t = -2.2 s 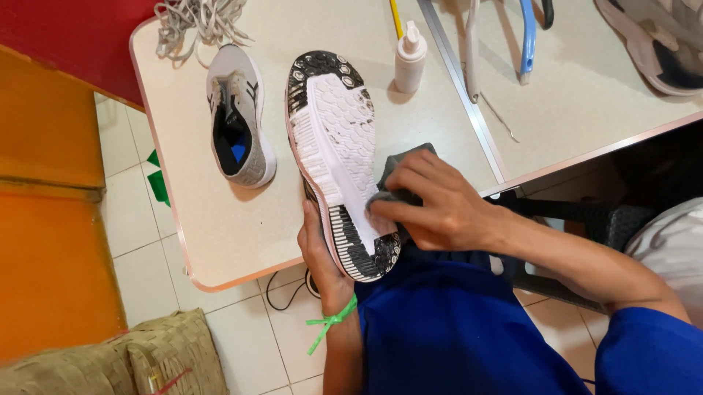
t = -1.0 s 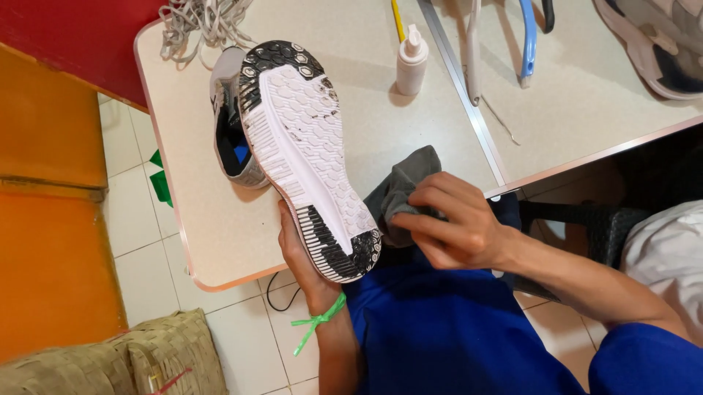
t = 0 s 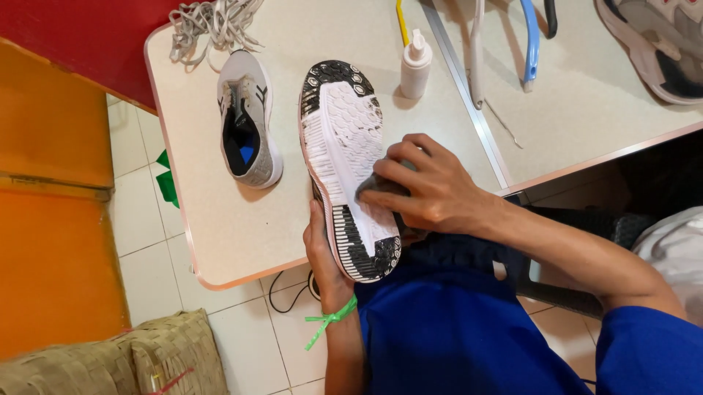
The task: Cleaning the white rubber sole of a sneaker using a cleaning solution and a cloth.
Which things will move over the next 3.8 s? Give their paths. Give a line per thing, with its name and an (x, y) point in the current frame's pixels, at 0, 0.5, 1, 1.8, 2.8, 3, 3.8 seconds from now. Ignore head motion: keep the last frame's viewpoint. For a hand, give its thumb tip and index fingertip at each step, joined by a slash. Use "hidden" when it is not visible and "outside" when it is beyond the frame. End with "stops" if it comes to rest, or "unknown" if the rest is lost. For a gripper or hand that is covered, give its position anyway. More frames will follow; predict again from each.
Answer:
sneaker with white and black sole: (347, 171) (326, 175) (334, 180) (334, 180) (377, 193) (383, 189) (397, 204)
dark grey cloth: (387, 189) (396, 199) (393, 193) (397, 176) (425, 174) stops
white cleaning solution bottle: (415, 68) (415, 68) (415, 68) (415, 68) (471, 39) (486, 77) (425, 149)
left hand: (306, 185)/(337, 202) (296, 196)/(324, 206) (307, 201)/(330, 198) (304, 202)/(326, 192) (350, 210)/(369, 197) (352, 208)/(374, 190) (362, 211)/(381, 212)
right hand: (392, 193)/(366, 194) (408, 181)/(390, 185) (405, 170)/(384, 172) (390, 162)/(384, 151) (445, 34)/(460, 14) (476, 70)/(462, 62) (384, 211)/(369, 158)

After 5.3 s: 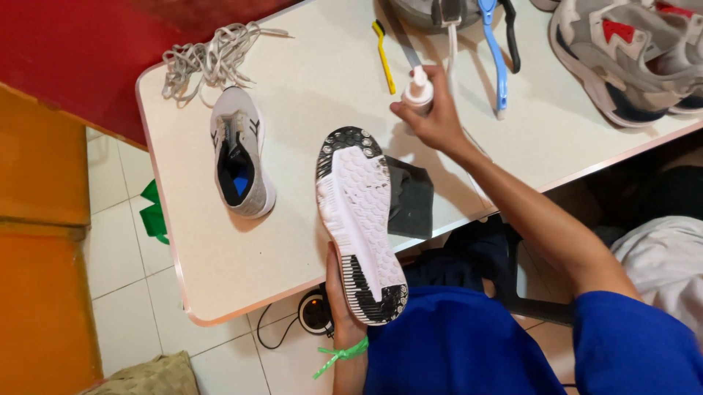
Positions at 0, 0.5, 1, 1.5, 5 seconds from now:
sneaker with white and black sole: (358, 225) (358, 224) (385, 229) (400, 221) hidden
white cleaning solution bottle: (417, 94) (407, 110) stops
black scrubbing brush: (511, 31) (511, 31) outside (462, 106) outside
left hand: (333, 247)/(350, 224) (340, 246)/(353, 226) (353, 238)/(377, 221) (363, 234)/(386, 217) unknown
right hand: (392, 105)/(416, 73) (514, 19)/(520, 4) outside (408, 152)/(426, 131) outside

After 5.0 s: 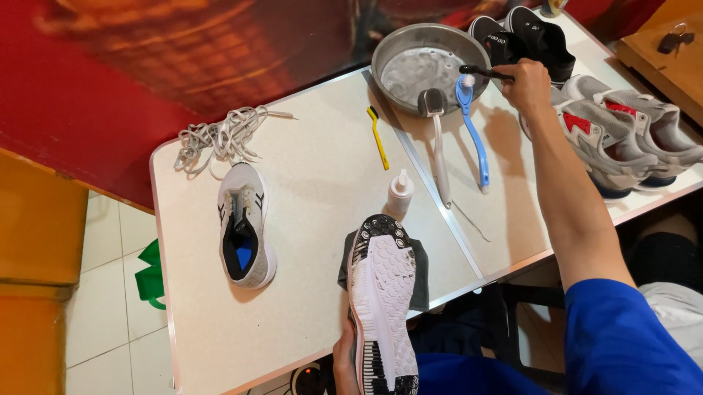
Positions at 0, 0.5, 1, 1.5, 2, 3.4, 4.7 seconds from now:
sneaker with white and black sole: hidden hidden (389, 306) (399, 304) (404, 315) stops
black scrubbing brush: (497, 75) (496, 68) (511, 54) (426, 235) (441, 232) (447, 231) (444, 226)
right hand: (512, 81)/(495, 64) (514, 75)/(499, 57) (517, 67)/(511, 47) (415, 255)/(402, 242) (418, 249)/(415, 236) (412, 247)/(423, 235) (406, 241)/(422, 231)

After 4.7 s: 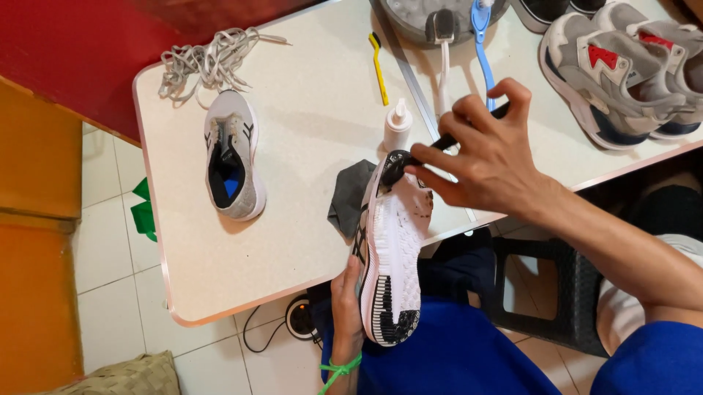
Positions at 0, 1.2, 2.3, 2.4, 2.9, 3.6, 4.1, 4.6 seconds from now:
black scrubbing brush: (442, 145) (424, 153) (408, 228) (415, 189) (405, 224) (422, 170) (412, 224) (427, 187)
left hand: (353, 256)/(371, 240) (351, 259)/(373, 248) (356, 258)/(381, 254) (353, 259)/(379, 253) (357, 257)/(383, 253) (356, 259)/(381, 261) (362, 260)/(384, 272) (358, 262)/(379, 279)
right hand: (400, 160)/(418, 149) (388, 174)/(394, 162) (387, 260)/(391, 244) (385, 217)/(394, 202) (385, 255)/(394, 239) (391, 198)/(398, 181) (390, 259)/(401, 239) (390, 219)/(401, 201)

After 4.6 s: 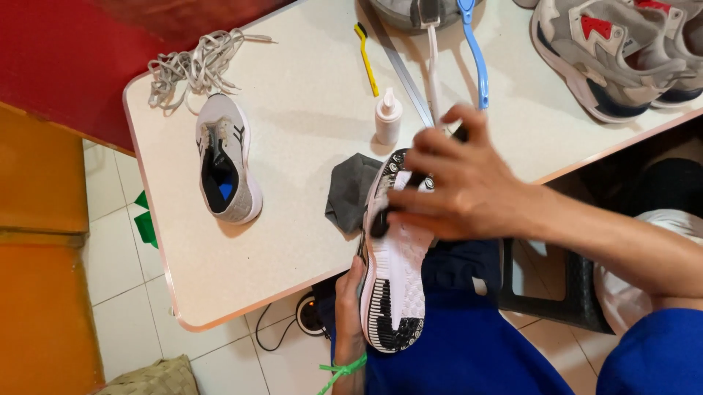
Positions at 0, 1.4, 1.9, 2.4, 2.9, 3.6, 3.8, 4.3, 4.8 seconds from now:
black scrubbing brush: (417, 178) (409, 191) (408, 187) (410, 157) (403, 196) (400, 215) (418, 145) (402, 221) (418, 145)
left hand: (358, 258)/(380, 274) (355, 256)/(381, 254) (353, 256)/(375, 245) (354, 256)/(380, 252) (355, 255)/(381, 251) (355, 255)/(378, 254) (356, 254)/(379, 246) (358, 255)/(373, 278) (354, 255)/(378, 250)
right hand: (382, 213)/(391, 194) (381, 229)/(384, 212) (380, 223)/(385, 204) (380, 191)/(387, 170) (375, 229)/(389, 215) (380, 251)/(388, 230) (383, 166)/(391, 150) (382, 256)/(396, 238) (383, 171)/(396, 158)

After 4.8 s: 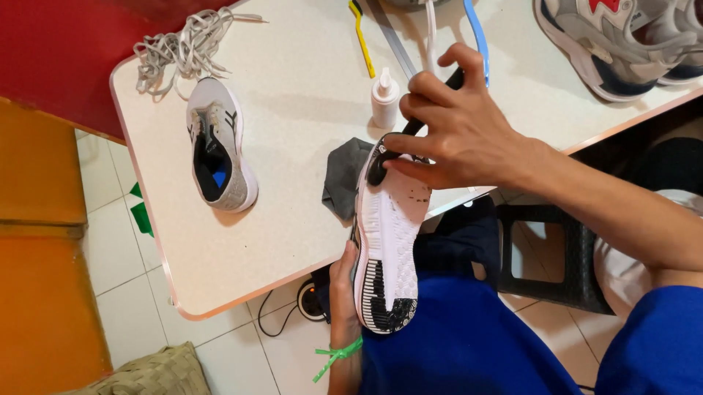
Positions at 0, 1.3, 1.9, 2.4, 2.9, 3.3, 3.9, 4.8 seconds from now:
black scrubbing brush: (414, 126) (392, 216) (416, 124) (394, 203) (399, 155) (409, 139) (388, 188) (390, 157)
left hand: (351, 242)/(376, 236) (354, 245)/(380, 243) (351, 246)/(374, 237) (351, 243)/(376, 235) (349, 245)/(373, 240) (350, 244)/(375, 237) (356, 241)/(381, 227) (349, 241)/(367, 222)
right hand: (379, 155)/(392, 141) (374, 255)/(385, 236) (382, 163)/(388, 143) (376, 242)/(389, 224) (369, 195)/(379, 177) (379, 175)/(389, 154) (371, 237)/(378, 216) (360, 199)/(363, 179)

